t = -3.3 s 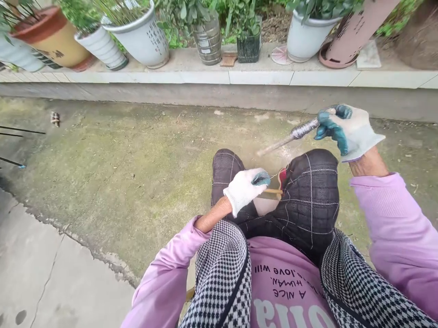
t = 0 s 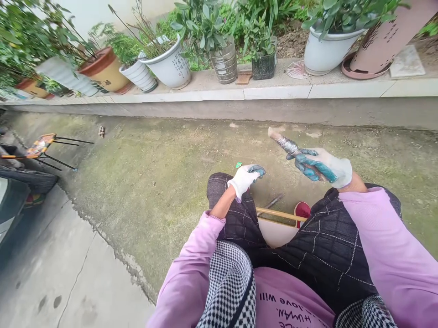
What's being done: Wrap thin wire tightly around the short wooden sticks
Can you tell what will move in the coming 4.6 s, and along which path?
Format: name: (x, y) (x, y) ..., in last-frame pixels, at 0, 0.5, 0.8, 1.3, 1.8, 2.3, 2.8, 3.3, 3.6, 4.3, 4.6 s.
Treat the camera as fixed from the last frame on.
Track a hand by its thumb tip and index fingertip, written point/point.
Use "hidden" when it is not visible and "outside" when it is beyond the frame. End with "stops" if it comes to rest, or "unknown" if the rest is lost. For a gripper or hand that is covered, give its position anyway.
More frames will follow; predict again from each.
wooden stick with thick wire coil: (294, 150) (288, 178) (298, 156) (289, 174) (293, 166) (285, 162) (294, 152) (289, 176) (290, 156) (289, 181) (286, 161)
thin, mostly bare wooden stick: (272, 202) (272, 202) (272, 202) (272, 202) (272, 202) (272, 202) (272, 202) (272, 202) (272, 202) (258, 201) (262, 196)
left hand: (262, 174)/(264, 174) (266, 176)/(268, 177) (268, 177)/(270, 177) (274, 174)/(274, 175) (275, 176)/(278, 179) (279, 177)/(281, 179) (277, 174)/(278, 178) (276, 181)/(277, 182) (276, 174)/(278, 173) (273, 179)/(272, 180) (280, 176)/(277, 176)
right hand: (292, 162)/(289, 161) (286, 179)/(290, 180) (298, 164)/(301, 165) (294, 189)/(297, 186) (293, 172)/(296, 171) (283, 171)/(287, 171) (290, 166)/(289, 166) (292, 180)/(295, 180) (293, 164)/(297, 166) (289, 187)/(292, 185) (290, 170)/(293, 172)

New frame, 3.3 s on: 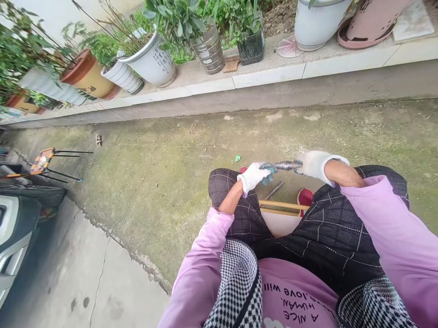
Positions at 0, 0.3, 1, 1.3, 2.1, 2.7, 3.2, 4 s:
wooden stick with thick wire coil: (288, 165) (287, 144) (289, 170) (283, 150) (288, 171) (285, 149) (286, 162) (286, 179)
thin, mostly bare wooden stick: (273, 191) (273, 191) (260, 193) (263, 187) (274, 184) (281, 181) (272, 184) (260, 189)
left hand: (274, 172)/(276, 172) (274, 165)/(277, 163) (272, 170)/(270, 171) (278, 166)/(275, 167) (271, 167)/(270, 167) (276, 167)/(273, 167) (274, 169)/(274, 169) (271, 168)/(271, 169)
right hand: (292, 169)/(295, 168) (291, 153)/(295, 154) (288, 176)/(292, 174) (288, 159)/(292, 160) (287, 177)/(295, 175) (282, 161)/(287, 160) (291, 171)/(294, 169) (299, 180)/(301, 182)

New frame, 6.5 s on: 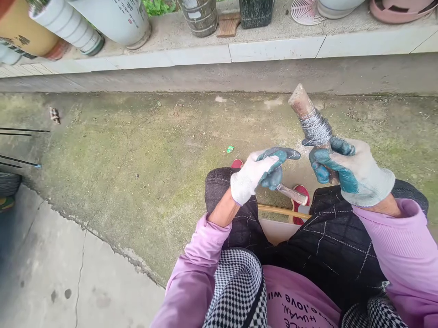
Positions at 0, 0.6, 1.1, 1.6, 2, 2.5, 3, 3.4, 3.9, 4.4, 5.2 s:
wooden stick with thick wire coil: (318, 133) (329, 139) (333, 142) (326, 144) (325, 147) (314, 147) (302, 147) (307, 145) (304, 146) (301, 157) (298, 145)
thin, mostly bare wooden stick: (284, 190) (291, 194) (271, 179) (253, 179) (263, 186) (291, 183) (267, 154) (276, 171) (268, 166) (262, 156) (275, 156)
left hand: (290, 155)/(295, 165) (303, 167)/(299, 174) (320, 176)/(304, 168) (298, 167)/(293, 157) (288, 162)/(287, 155) (290, 169)/(288, 169) (284, 160)/(286, 161) (287, 157)/(287, 157) (286, 159)/(286, 158) (273, 157)/(276, 155) (283, 161)/(286, 155)
right hand: (308, 156)/(317, 157) (319, 164)/(330, 165) (323, 167)/(321, 160) (313, 170)/(328, 168) (313, 175)/(328, 171) (305, 166)/(312, 164) (294, 165)/(308, 166) (297, 161)/(305, 156) (299, 161)/(301, 154) (302, 181)/(294, 169) (299, 158)/(300, 158)

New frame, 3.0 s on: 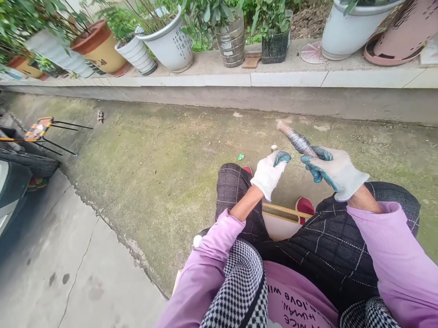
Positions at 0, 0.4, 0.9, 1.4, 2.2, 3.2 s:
wooden stick with thick wire coil: (302, 146) (306, 145) (304, 145) (302, 155) (302, 151) (305, 143)
thin, mostly bare wooden stick: (274, 153) (281, 167) (274, 163) (270, 158) (281, 158) (274, 160)
left hand: (288, 159)/(290, 161) (291, 155)/(290, 155) (289, 157)/(290, 157) (279, 159)/(282, 158) (288, 161)/(290, 157) (274, 143)/(277, 144)
right hand: (295, 159)/(307, 162) (297, 156)/(305, 155) (299, 156)/(302, 154) (301, 171)/(296, 166) (302, 162)/(304, 163) (299, 150)/(297, 151)

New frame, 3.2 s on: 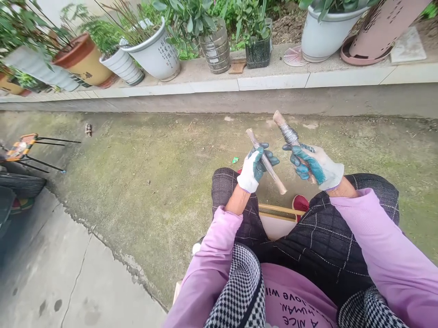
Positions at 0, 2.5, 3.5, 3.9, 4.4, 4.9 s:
wooden stick with thick wire coil: (293, 143) outside (292, 180) (292, 193) (291, 209) (301, 178)
thin, mostly bare wooden stick: (266, 161) (235, 158) (247, 169) stops
left hand: (264, 145)/(267, 146) (243, 107)/(243, 108) (284, 193)/(286, 197) (277, 194)/(275, 195) (278, 193)/(277, 194) (282, 200)/(287, 197)
right hand: (287, 151)/(286, 151) outside (292, 191)/(298, 199) unknown

